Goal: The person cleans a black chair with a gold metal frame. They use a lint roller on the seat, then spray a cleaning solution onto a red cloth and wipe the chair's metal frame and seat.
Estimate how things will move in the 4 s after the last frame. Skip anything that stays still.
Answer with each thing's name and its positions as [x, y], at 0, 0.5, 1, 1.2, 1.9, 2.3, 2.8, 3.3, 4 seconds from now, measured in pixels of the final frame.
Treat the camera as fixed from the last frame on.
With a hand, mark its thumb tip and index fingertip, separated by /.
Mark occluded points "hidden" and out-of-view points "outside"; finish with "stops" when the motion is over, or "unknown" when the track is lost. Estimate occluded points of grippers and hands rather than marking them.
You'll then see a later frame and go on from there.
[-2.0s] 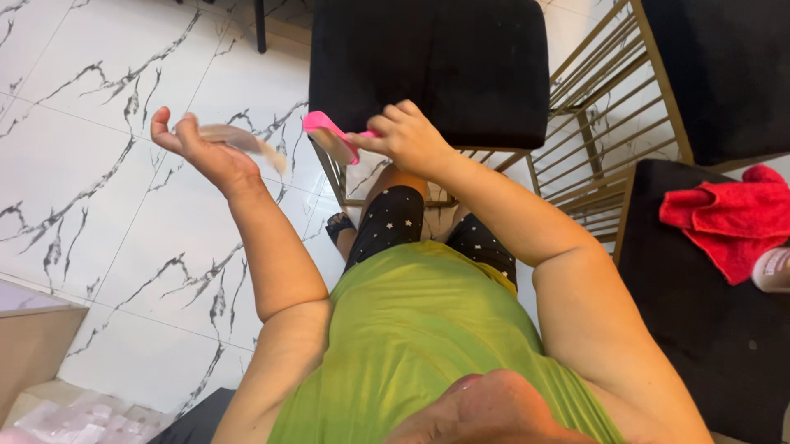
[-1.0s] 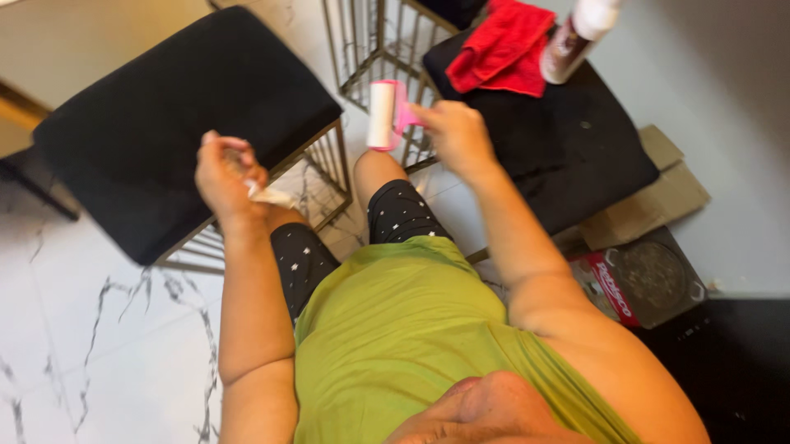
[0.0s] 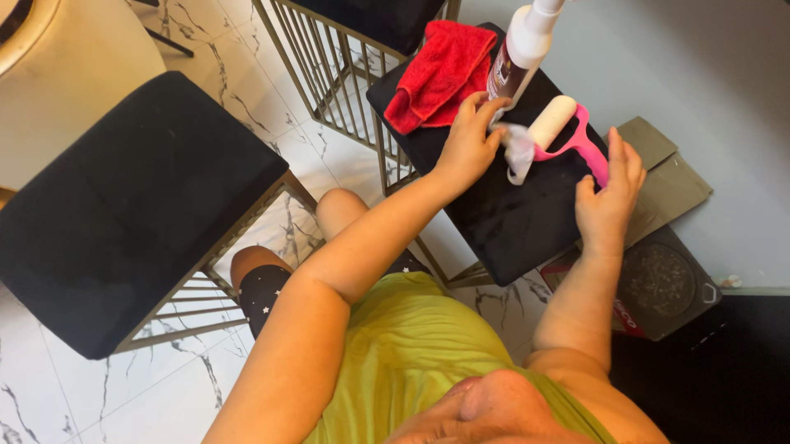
pink lint roller: [571, 136] [560, 113] stops
used white lint sheet: [516, 148] [503, 109] stops
red cloth: [439, 74] [439, 74] [460, 61] [466, 59] [231, 95] [206, 100] [223, 97] [255, 102] [278, 103]
white spray bottle: [521, 52] [529, 38] [550, 23] [559, 5] [317, 69] [321, 102] [337, 122] [452, 18] outside
left hand: [503, 130]/[507, 101] [460, 98]/[471, 74] [496, 60]/[493, 12] [469, 60]/[457, 26] [181, 102]/[207, 70] [129, 116]/[163, 74] [176, 107]/[181, 79] [214, 99]/[240, 74] [226, 100]/[249, 76]
right hand: [590, 177]/[614, 128] [536, 10]/outside outside outside [252, 70]/[242, 42] [250, 97]/[255, 69] [275, 119]/[282, 91] outside outside

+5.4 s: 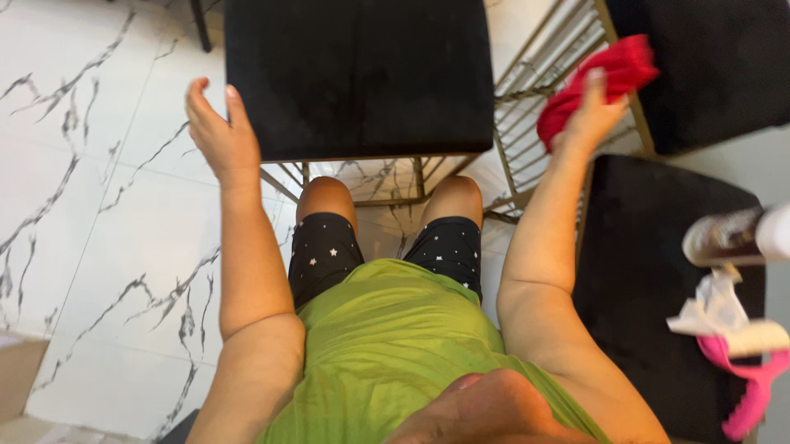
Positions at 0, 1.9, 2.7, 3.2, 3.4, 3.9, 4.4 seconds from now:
red cloth: [595, 89] [333, 6] outside [290, 6] [296, 23] [326, 64] [419, 137]
black chair with gold frame: [358, 84] hidden [208, 42] [214, 21] [213, 24] [235, 35] [233, 48]
right hand: [599, 70]/[624, 64] [343, 9]/outside outside outside/[274, 2] [288, 27]/[295, 13] [319, 76]/[319, 52] [423, 124]/[423, 123]

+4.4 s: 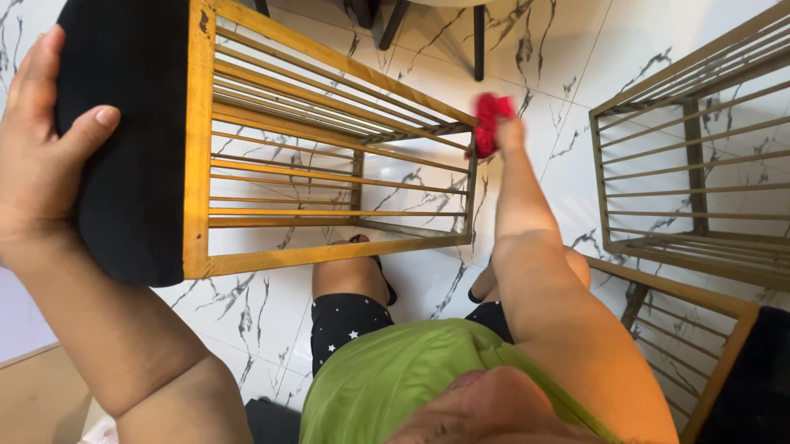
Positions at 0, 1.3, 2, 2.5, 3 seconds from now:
red cloth: [490, 121] [259, 67] [330, 91] [451, 148] [359, 124]
black chair with gold frame: [197, 148] [189, 164] [183, 148] [193, 160] [190, 156]
left hand: [114, 119]/[50, 37] [112, 96]/[53, 29] [101, 100]/[28, 13] [110, 112]/[40, 29] [110, 101]/[51, 19]
right hand: [499, 104]/[499, 99] [280, 79]/[262, 38] [345, 98]/[334, 72] [443, 121]/[444, 111] [342, 133]/[344, 109]

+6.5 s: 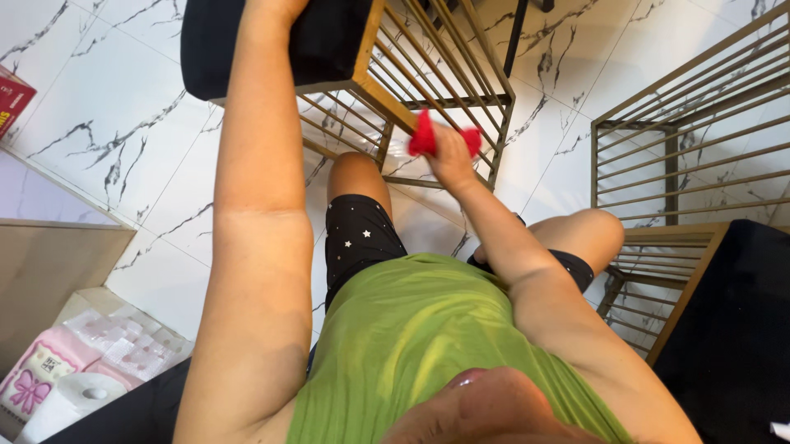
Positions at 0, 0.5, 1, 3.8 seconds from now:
red cloth: [439, 137] [386, 90] outside [512, 178]
right hand: [419, 151]/[425, 119] [326, 131]/[316, 116] [439, 15]/outside [511, 174]/[530, 160]

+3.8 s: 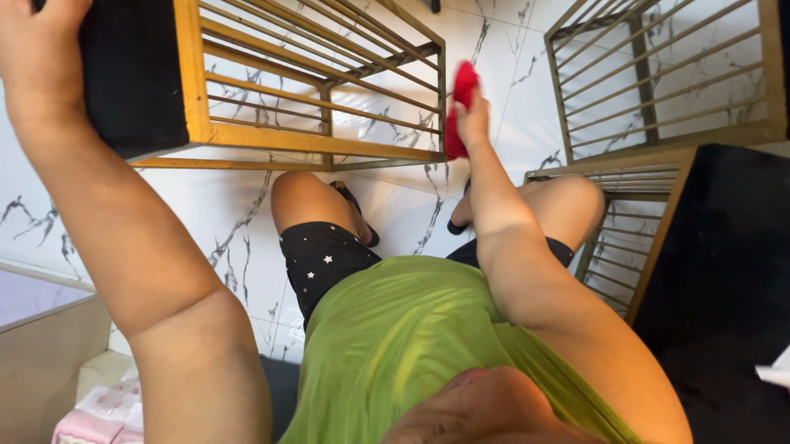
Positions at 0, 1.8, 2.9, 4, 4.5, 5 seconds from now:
red cloth: [460, 109] outside outside outside outside [284, 51]
black chair with gold frame: [197, 74] [198, 56] [200, 113] [219, 22] [201, 37] [182, 53]
left hand: outside [16, 120]/outside [26, 140]/[63, 89] outside unknown
right hand: [458, 104]/[475, 82] outside outside outside outside [278, 63]/[273, 21]

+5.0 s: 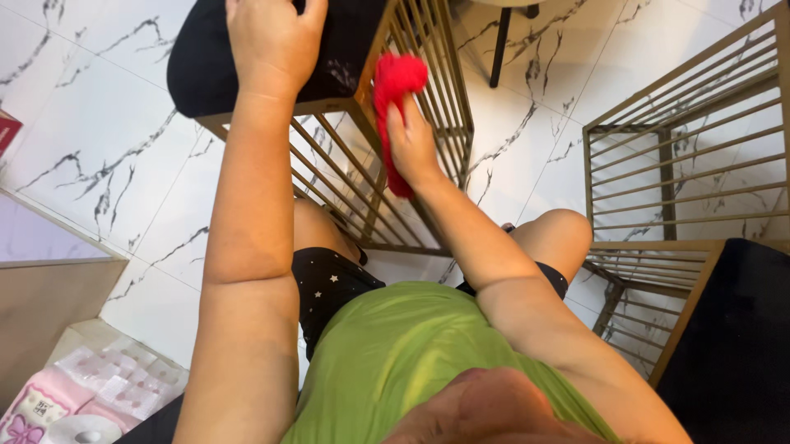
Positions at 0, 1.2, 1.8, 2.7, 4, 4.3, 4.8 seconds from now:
red cloth: [397, 105] outside outside outside outside [466, 77] [470, 66]
black chair with gold frame: [336, 86] [339, 50] [351, 24] [367, 11] outside outside [399, 2]
left hand: outside/[303, 4] [297, 13]/outside [287, 15]/outside [311, 7]/outside [371, 15]/[351, 7] [364, 14]/[345, 8] [358, 18]/[341, 10]
right hand: [392, 112]/[396, 83] [404, 16]/outside outside outside outside [463, 86]/[471, 71] [475, 63]/[479, 52]

